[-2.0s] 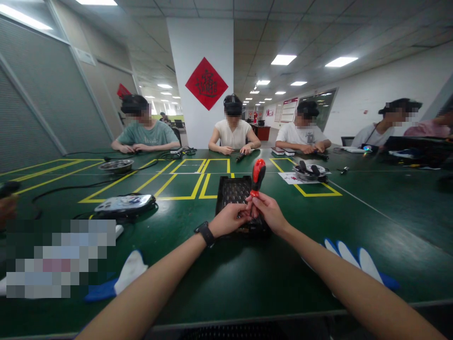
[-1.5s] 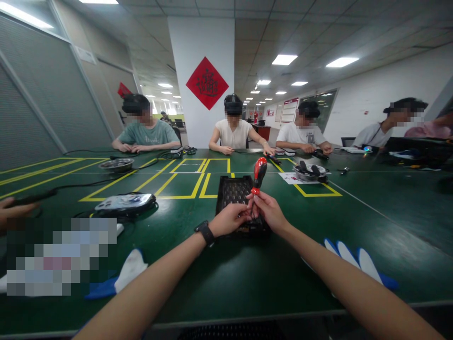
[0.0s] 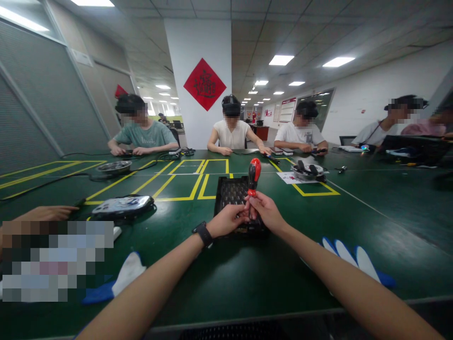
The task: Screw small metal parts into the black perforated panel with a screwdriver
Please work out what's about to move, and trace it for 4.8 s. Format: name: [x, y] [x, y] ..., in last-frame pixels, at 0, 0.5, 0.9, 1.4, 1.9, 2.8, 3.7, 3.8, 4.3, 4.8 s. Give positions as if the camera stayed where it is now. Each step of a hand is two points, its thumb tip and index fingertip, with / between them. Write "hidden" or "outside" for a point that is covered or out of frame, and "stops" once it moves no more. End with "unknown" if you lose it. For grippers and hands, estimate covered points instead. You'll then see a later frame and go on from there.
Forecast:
red and black screwdriver: [252, 188] [256, 189] [255, 187] [255, 188] [255, 187] [220, 173] hidden hidden hidden hidden
black perforated panel: [236, 201] [236, 201] [236, 201] [236, 201] [236, 201] [236, 201] [257, 197] [269, 197] [369, 215] [366, 214]
small circuit board with metal ports: [241, 230] [241, 230] [241, 230] [241, 230] [241, 230] [241, 230] [265, 227] [287, 226] [443, 264] [434, 259]
left hand: [250, 219]/[251, 219] [251, 218]/[249, 218] [252, 219]/[249, 215] [250, 218]/[250, 218] [250, 216]/[249, 217] [225, 176]/[222, 177] [204, 203]/[207, 200] stops
right hand: [253, 199]/[248, 199] [254, 198]/[249, 198] [254, 198]/[249, 198] [254, 198]/[248, 199] [254, 198]/[249, 199] [274, 177]/[266, 188] [278, 194]/[280, 198] [291, 193]/[295, 198] [396, 205]/[400, 215] unknown

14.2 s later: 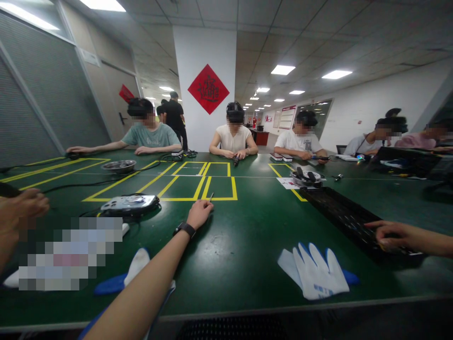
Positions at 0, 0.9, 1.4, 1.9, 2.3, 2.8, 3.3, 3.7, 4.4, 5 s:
red and black screwdriver: [210, 199] [209, 198] [212, 199] [212, 199] [212, 199] [214, 197] [216, 198] [204, 199] [264, 192] [267, 206]
black perforated panel: [346, 216] [346, 216] [346, 216] [346, 216] [352, 218] [324, 219] [290, 219] [233, 216] [234, 217] [237, 217]
small circuit board with metal ports: [350, 221] [350, 221] [350, 221] [350, 221] [350, 221] [317, 215] [279, 207] [230, 209] stops
left hand: [211, 206]/[212, 208] [211, 206]/[213, 208] [211, 206]/[213, 208] [212, 206]/[213, 208] [212, 206]/[213, 208] [212, 205]/[213, 207] [210, 206]/[213, 206] [200, 203]/[202, 200] [238, 192]/[240, 188] [217, 197]/[219, 193]
right hand: [381, 242]/[385, 250] [390, 245]/[386, 241] unknown

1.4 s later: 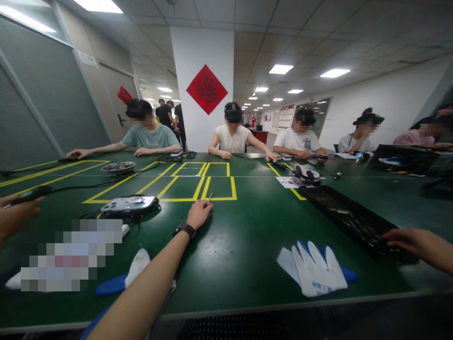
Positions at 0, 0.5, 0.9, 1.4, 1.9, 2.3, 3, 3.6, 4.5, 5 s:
red and black screwdriver: [210, 199] [211, 199] [210, 200] [211, 198] [211, 199] [201, 200] [257, 193] [263, 206] [266, 203] [266, 203]
black perforated panel: [347, 215] [347, 215] [350, 217] [322, 217] [288, 218] [232, 216] [233, 217] [237, 217] [238, 214] [235, 213]
small circuit board with metal ports: [349, 219] [349, 219] [349, 219] [315, 213] [278, 207] [229, 209] [232, 209] [232, 209] [236, 214] [234, 222]
left hand: [211, 206]/[212, 209] [211, 206]/[212, 208] [211, 206]/[212, 208] [211, 206]/[212, 207] [209, 206]/[212, 207] [200, 203]/[202, 201] [237, 192]/[239, 188] [217, 198]/[218, 193] [216, 197]/[217, 192] [220, 199]/[216, 192]

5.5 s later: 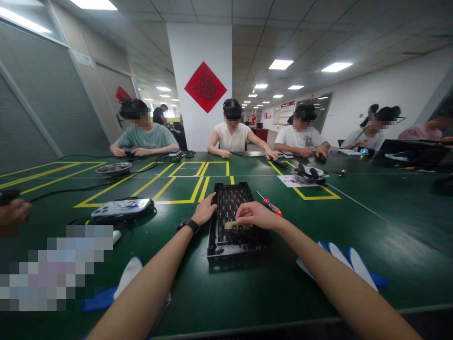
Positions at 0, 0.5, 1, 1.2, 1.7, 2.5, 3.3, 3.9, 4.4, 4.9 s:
small circuit board with metal ports: [237, 226] [231, 243] stops
right hand: [239, 223]/[238, 221] [239, 245]/[234, 240] [237, 245]/[233, 242] [237, 245]/[234, 242] [235, 245]/[230, 240] [231, 245]/[227, 241] [235, 242]/[229, 237] [234, 242]/[231, 239] stops

